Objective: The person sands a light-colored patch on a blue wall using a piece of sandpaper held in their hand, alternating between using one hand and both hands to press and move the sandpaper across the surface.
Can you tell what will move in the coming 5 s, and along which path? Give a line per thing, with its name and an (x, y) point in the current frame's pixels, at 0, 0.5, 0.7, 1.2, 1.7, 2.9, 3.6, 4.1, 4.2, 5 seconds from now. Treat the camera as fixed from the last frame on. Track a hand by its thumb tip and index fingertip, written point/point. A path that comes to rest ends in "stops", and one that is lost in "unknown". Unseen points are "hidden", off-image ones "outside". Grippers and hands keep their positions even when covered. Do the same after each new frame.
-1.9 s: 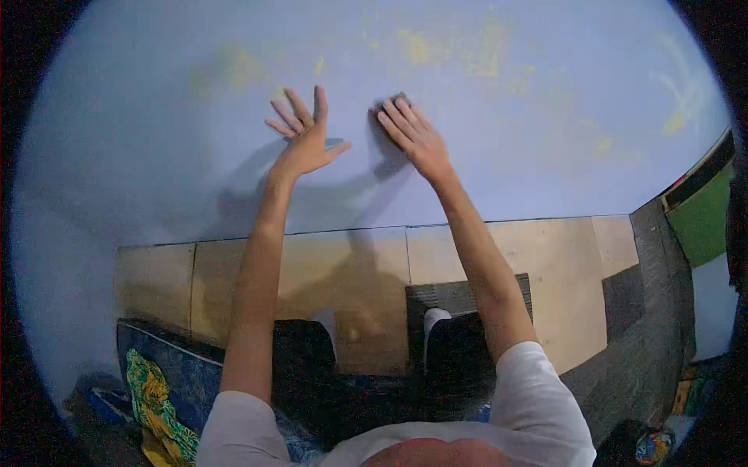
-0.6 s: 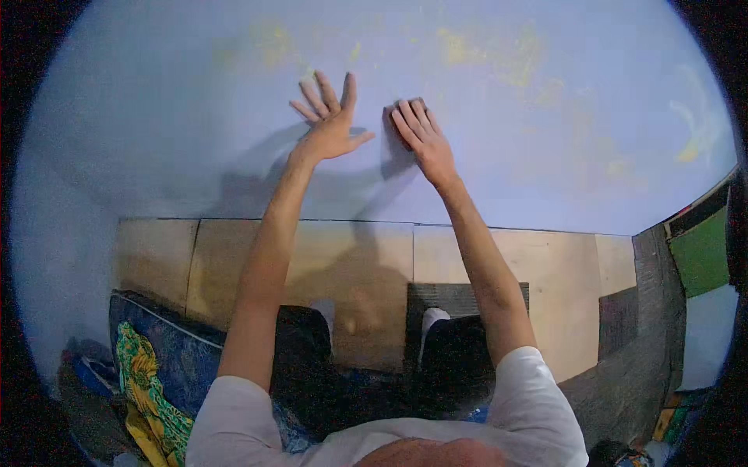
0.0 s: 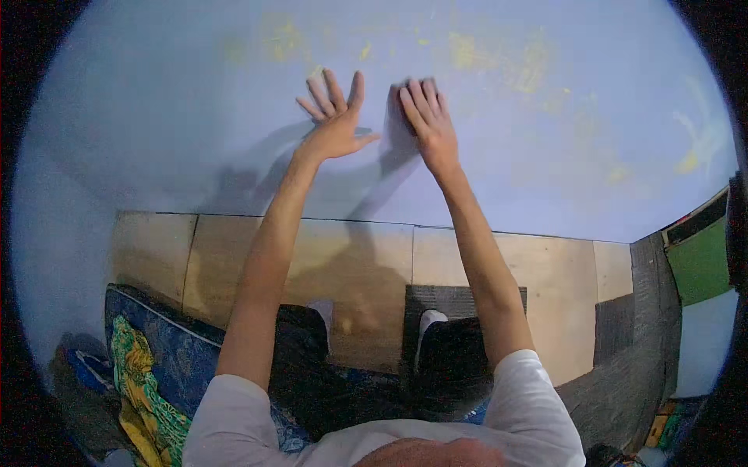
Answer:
folded reddish-brown sandpaper: (415, 103) (414, 127) (410, 95) (377, 189) (364, 127) (333, 65) (347, 74) (353, 68) (354, 70) (346, 77)
left hand: (378, 136)/(355, 76) (381, 136)/(356, 73) (380, 137)/(356, 75) (357, 142)/(363, 79) (356, 142)/(369, 105) (331, 81)/(340, 48) (347, 94)/(352, 61) (353, 91)/(359, 51) (355, 92)/(360, 52) (345, 94)/(350, 57)
right hand: (412, 118)/(403, 89) (411, 139)/(403, 112) (407, 116)/(397, 85) (383, 197)/(366, 187) (392, 145)/(365, 116) (445, 101)/(469, 65) (430, 106)/(458, 75) (426, 109)/(455, 77) (426, 109)/(456, 76) (409, 134)/(449, 77)

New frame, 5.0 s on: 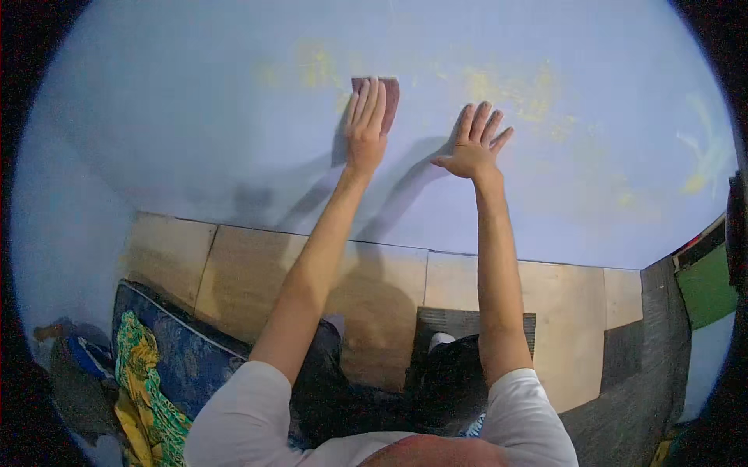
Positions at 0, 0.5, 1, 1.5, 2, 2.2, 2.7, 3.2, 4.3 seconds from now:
folded reddish-brown sandpaper: (376, 102) (384, 102) (385, 96) (384, 116) (391, 89) (384, 99) (386, 107) (386, 120) (393, 117)
left hand: (374, 117)/(381, 83) (380, 121)/(391, 86) (376, 115)/(391, 79) (381, 133)/(388, 101) (386, 111)/(397, 75) (383, 119)/(393, 87) (382, 123)/(394, 95) (383, 132)/(393, 105) (394, 136)/(404, 109)

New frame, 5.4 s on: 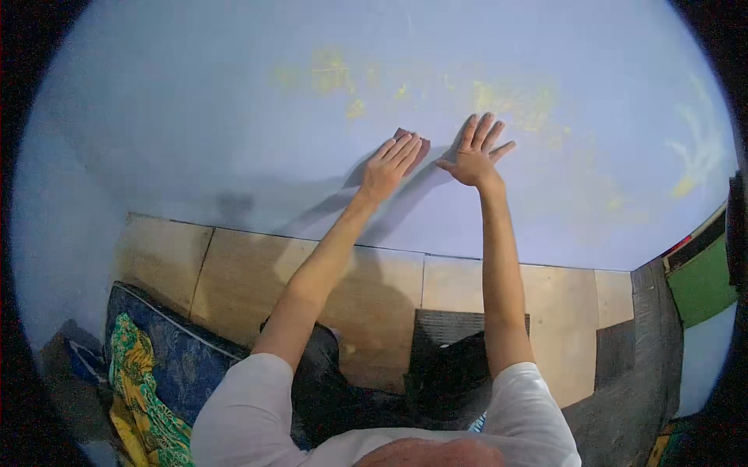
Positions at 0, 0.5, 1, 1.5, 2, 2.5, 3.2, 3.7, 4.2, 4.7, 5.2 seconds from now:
folded reddish-brown sandpaper: (408, 149) (400, 156) (412, 138) (408, 118) (388, 93) (263, 70) (343, 82) (375, 89) (389, 92) (406, 93) (415, 86)
left hand: (408, 163)/(420, 140) (399, 167)/(409, 147) (409, 156)/(419, 133) (407, 135)/(416, 106) (385, 104)/(387, 78) (251, 70)/(259, 73) (339, 81)/(338, 57) (373, 90)/(371, 57) (386, 95)/(387, 67) (396, 99)/(398, 71) (410, 97)/(408, 66)
right hand: (437, 164)/(475, 117) (438, 164)/(474, 116) (435, 173)/(474, 124) (436, 168)/(473, 122) (439, 167)/(475, 123) (438, 165)/(473, 121) (388, 93)/(392, 81) (420, 83)/(419, 84) (432, 86)/(434, 82) (442, 85)/(445, 77) (457, 81)/(454, 77)

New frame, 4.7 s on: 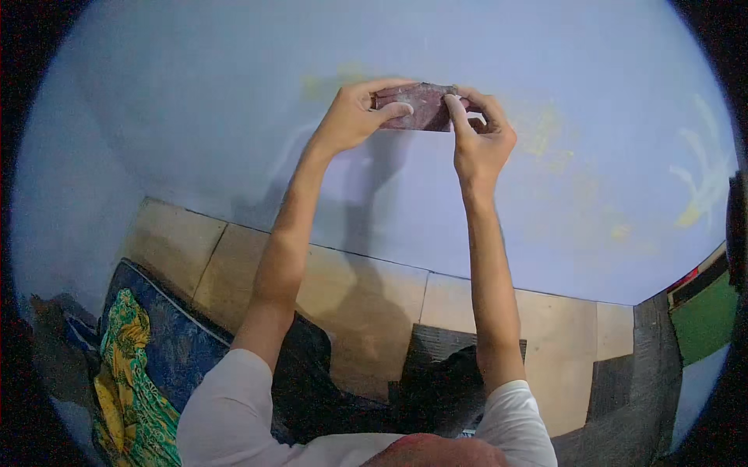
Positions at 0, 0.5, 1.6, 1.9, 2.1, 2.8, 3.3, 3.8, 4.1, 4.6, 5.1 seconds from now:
folded reddish-brown sandpaper: (417, 106) (426, 101) (447, 124) (448, 125) (450, 123) (448, 128) (452, 128) (446, 125) (446, 127) (441, 128) (438, 123)
left hand: (408, 111)/(412, 86) (421, 111)/(421, 81) (414, 105)/(426, 103) (408, 112)/(431, 108) (403, 117)/(426, 115) (429, 128)/(423, 131) (431, 136)/(432, 130) (430, 127)/(417, 120) (422, 126)/(406, 120) (421, 117)/(412, 109) (417, 106)/(409, 97)
right hand: (451, 100)/(454, 93) (464, 97)/(463, 94) (474, 103)/(473, 96) (477, 105)/(476, 99) (478, 105)/(477, 98) (474, 107)/(471, 101) stops

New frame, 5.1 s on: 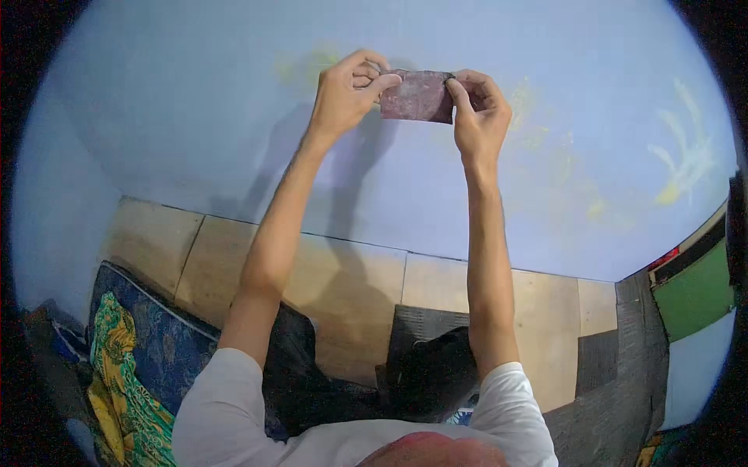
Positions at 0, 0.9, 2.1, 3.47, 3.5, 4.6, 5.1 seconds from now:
folded reddish-brown sandpaper: (417, 96) (408, 110) (479, 83) (472, 91) (472, 91) (427, 99) (427, 106)
left hand: (396, 79)/(387, 70) (406, 95)/(402, 88) (364, 77)/(350, 30) (357, 90)/(351, 38) (356, 90)/(351, 38) (409, 86)/(405, 80) (410, 78)/(404, 85)
right hand: (455, 82)/(455, 78) (430, 100)/(429, 95) (474, 100)/(473, 70) (468, 115)/(464, 78) (468, 113)/(464, 78) (438, 85)/(428, 88) (441, 81)/(432, 100)

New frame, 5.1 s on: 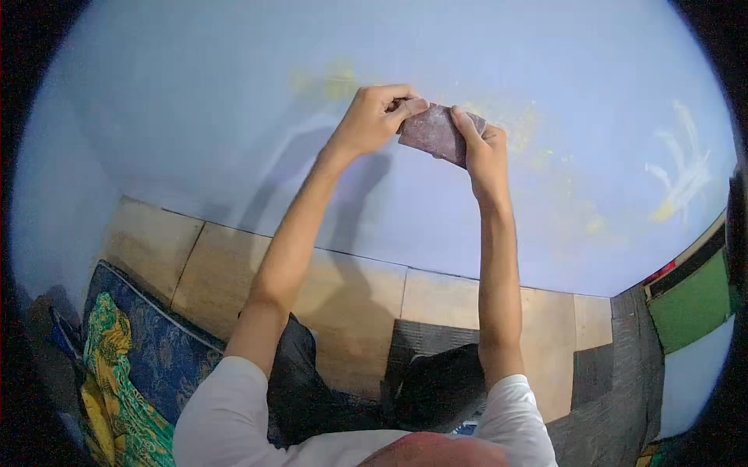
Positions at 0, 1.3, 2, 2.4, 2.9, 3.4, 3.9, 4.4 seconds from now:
folded reddish-brown sandpaper: (441, 133) (446, 127) (437, 130) (443, 129) (440, 127) (441, 129) (431, 112) (433, 110)
left hand: (427, 106)/(420, 112) (434, 111)/(436, 94) (425, 114)/(429, 102) (425, 112)/(416, 107) (425, 105)/(423, 96) (425, 102)/(423, 96) (412, 93)/(407, 85) (410, 94)/(409, 85)
right hand: (456, 111)/(445, 128) (456, 113)/(440, 118) (445, 119)/(435, 125) (452, 118)/(440, 120) (448, 118)/(439, 122) (449, 117)/(440, 113) (453, 115)/(468, 106) (458, 115)/(456, 111)

